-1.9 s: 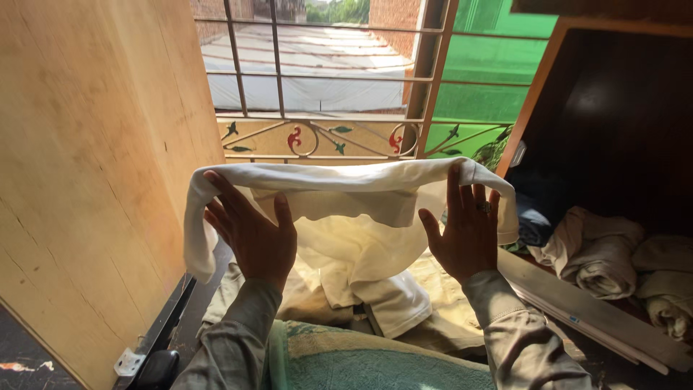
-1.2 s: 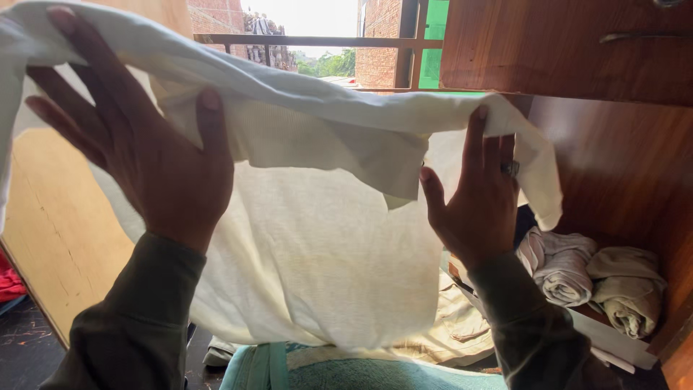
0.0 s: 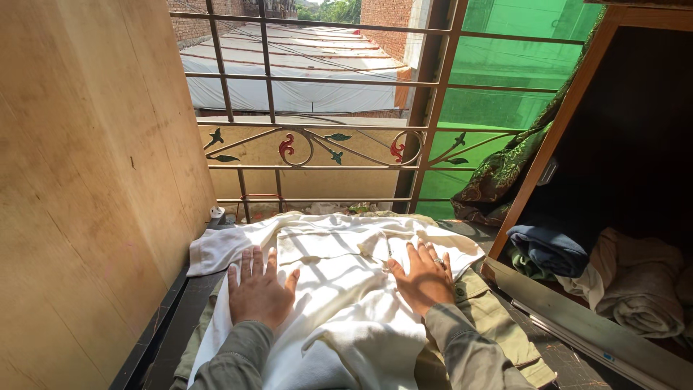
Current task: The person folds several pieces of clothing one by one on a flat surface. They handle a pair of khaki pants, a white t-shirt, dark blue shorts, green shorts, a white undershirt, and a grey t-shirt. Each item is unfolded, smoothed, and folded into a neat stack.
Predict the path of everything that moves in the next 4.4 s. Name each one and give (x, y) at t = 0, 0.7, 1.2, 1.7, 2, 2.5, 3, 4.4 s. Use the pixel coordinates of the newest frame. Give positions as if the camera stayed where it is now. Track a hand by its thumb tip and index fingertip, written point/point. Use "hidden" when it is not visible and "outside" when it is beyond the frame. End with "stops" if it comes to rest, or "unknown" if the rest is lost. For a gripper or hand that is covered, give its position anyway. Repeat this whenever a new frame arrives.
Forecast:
left hand: (295, 272)/(269, 249) (305, 284)/(283, 258) stops
right hand: (389, 261)/(411, 242) (370, 285)/(387, 253) (368, 283)/(385, 252) (367, 283)/(385, 252) (368, 284)/(386, 252) (368, 284)/(386, 252) (368, 283)/(386, 251) (381, 282)/(395, 247)

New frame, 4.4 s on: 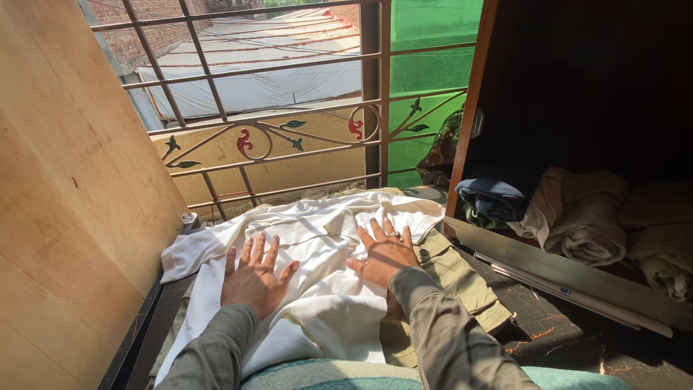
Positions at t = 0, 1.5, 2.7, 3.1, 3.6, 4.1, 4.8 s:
dark blue shorts: (494, 198) (534, 181) (318, 258) (332, 247) (338, 252) (322, 267) (324, 272)
left hand: (298, 265)/(277, 237) (530, 197)/(533, 161) (237, 250)/(261, 247) (277, 256)/(279, 244) (303, 268)/(266, 217) (277, 249)/(282, 246) (263, 244)/(279, 261)
right hand: (347, 263)/(359, 226) (564, 179)/(553, 163) (353, 272)/(354, 216) (375, 239)/(373, 221) (388, 216)/(371, 214) (379, 232)/(366, 207) (345, 266)/(341, 235)

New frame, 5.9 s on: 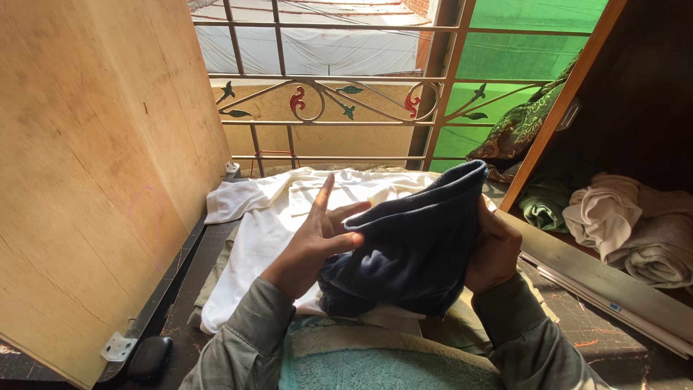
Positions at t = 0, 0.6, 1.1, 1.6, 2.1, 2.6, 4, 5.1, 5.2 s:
dark blue shorts: (409, 247) (382, 251) (392, 247) (389, 243) (387, 177) (370, 238) (367, 252) stops
left hand: (354, 243)/(345, 188) (371, 211)/(364, 194) (366, 214)/(372, 201) (237, 176)/(224, 166) (245, 187)/(188, 139) (313, 206)/(270, 154) (335, 265)/(321, 237) stops
right hand: (484, 196)/(455, 186) (405, 209)/(406, 199) (415, 208)/(408, 211) (533, 171)/(539, 160) (563, 188)/outside (438, 199)/(476, 154) (394, 284)/(402, 239) stops

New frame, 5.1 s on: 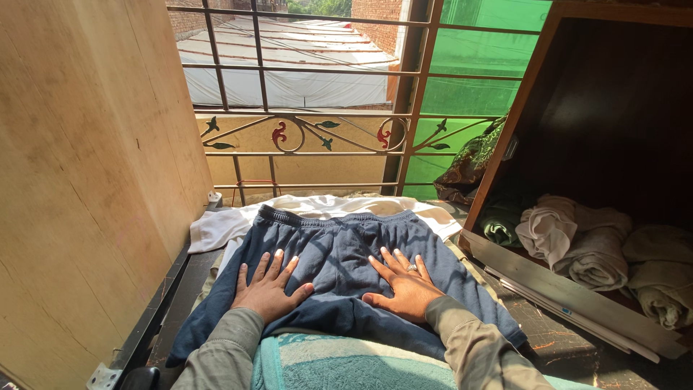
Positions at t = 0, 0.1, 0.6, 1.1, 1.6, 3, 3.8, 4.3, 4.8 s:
green shorts: (499, 225) (499, 225) (499, 225) (499, 225) (499, 225) (435, 221) (386, 235) (397, 247) (375, 240)
left hand: (310, 288)/(295, 261) (310, 289)/(296, 262) (309, 291)/(294, 261) (344, 268)/(328, 235) (481, 260)/(471, 215) (435, 193)/(446, 189) (316, 209)/(329, 199) (361, 261)/(351, 200) (310, 208)/(323, 212)
right hand: (363, 300)/(371, 260) (363, 299)/(371, 259) (370, 292)/(375, 259) (409, 265)/(419, 233) (493, 234)/(495, 219) (469, 248)/(505, 187) (443, 221)/(429, 207) (447, 228)/(433, 226) (413, 237)/(419, 219)

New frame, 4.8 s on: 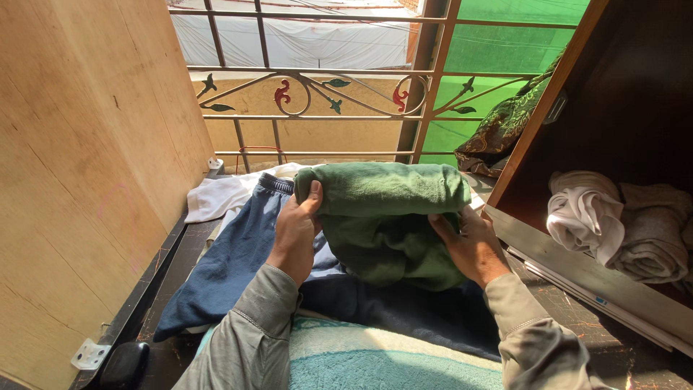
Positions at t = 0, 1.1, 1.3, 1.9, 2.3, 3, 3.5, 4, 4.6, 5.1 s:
green shorts: (388, 217) (413, 231) (411, 235) (390, 231) (391, 248) (398, 244) (403, 251) (395, 226) (400, 229) (352, 161)
left hand: (314, 183)/(329, 187) (351, 227)/(337, 169) (363, 236)/(364, 184) (331, 195)/(347, 196) (333, 195)/(348, 205) (354, 198)/(352, 218) (389, 208)/(395, 214) (311, 181)/(315, 180) (284, 182)/(284, 169) (236, 156)/(47, 62)
right hand: (430, 217)/(438, 197) (475, 193)/(449, 188) (473, 193)/(443, 188) (424, 233)/(441, 178) (440, 206)/(437, 198) (439, 199)/(447, 184) (403, 210)/(404, 210) (483, 181)/(474, 175) (519, 181)/(521, 171) (480, 151)/(642, 32)

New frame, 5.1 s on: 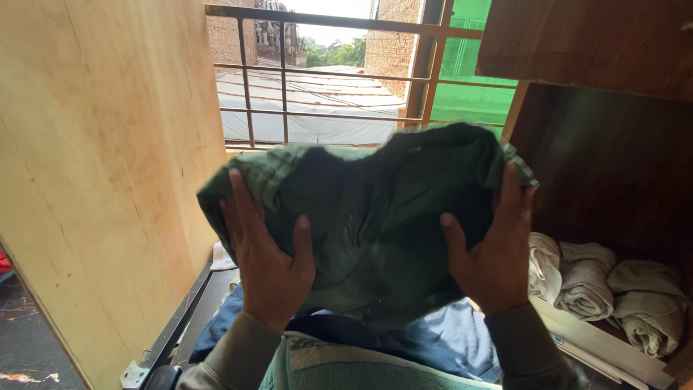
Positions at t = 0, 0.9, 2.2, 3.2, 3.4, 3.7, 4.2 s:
green shorts: (374, 222) (352, 290) stops
left hand: (307, 219)/(233, 173) (321, 279)/(299, 259) (327, 279)/(317, 254) (330, 295)/(315, 269) stops
right hand: (446, 218)/(514, 163) (388, 282)/(399, 261) (378, 289)/(388, 263) (371, 308)/(379, 272) stops

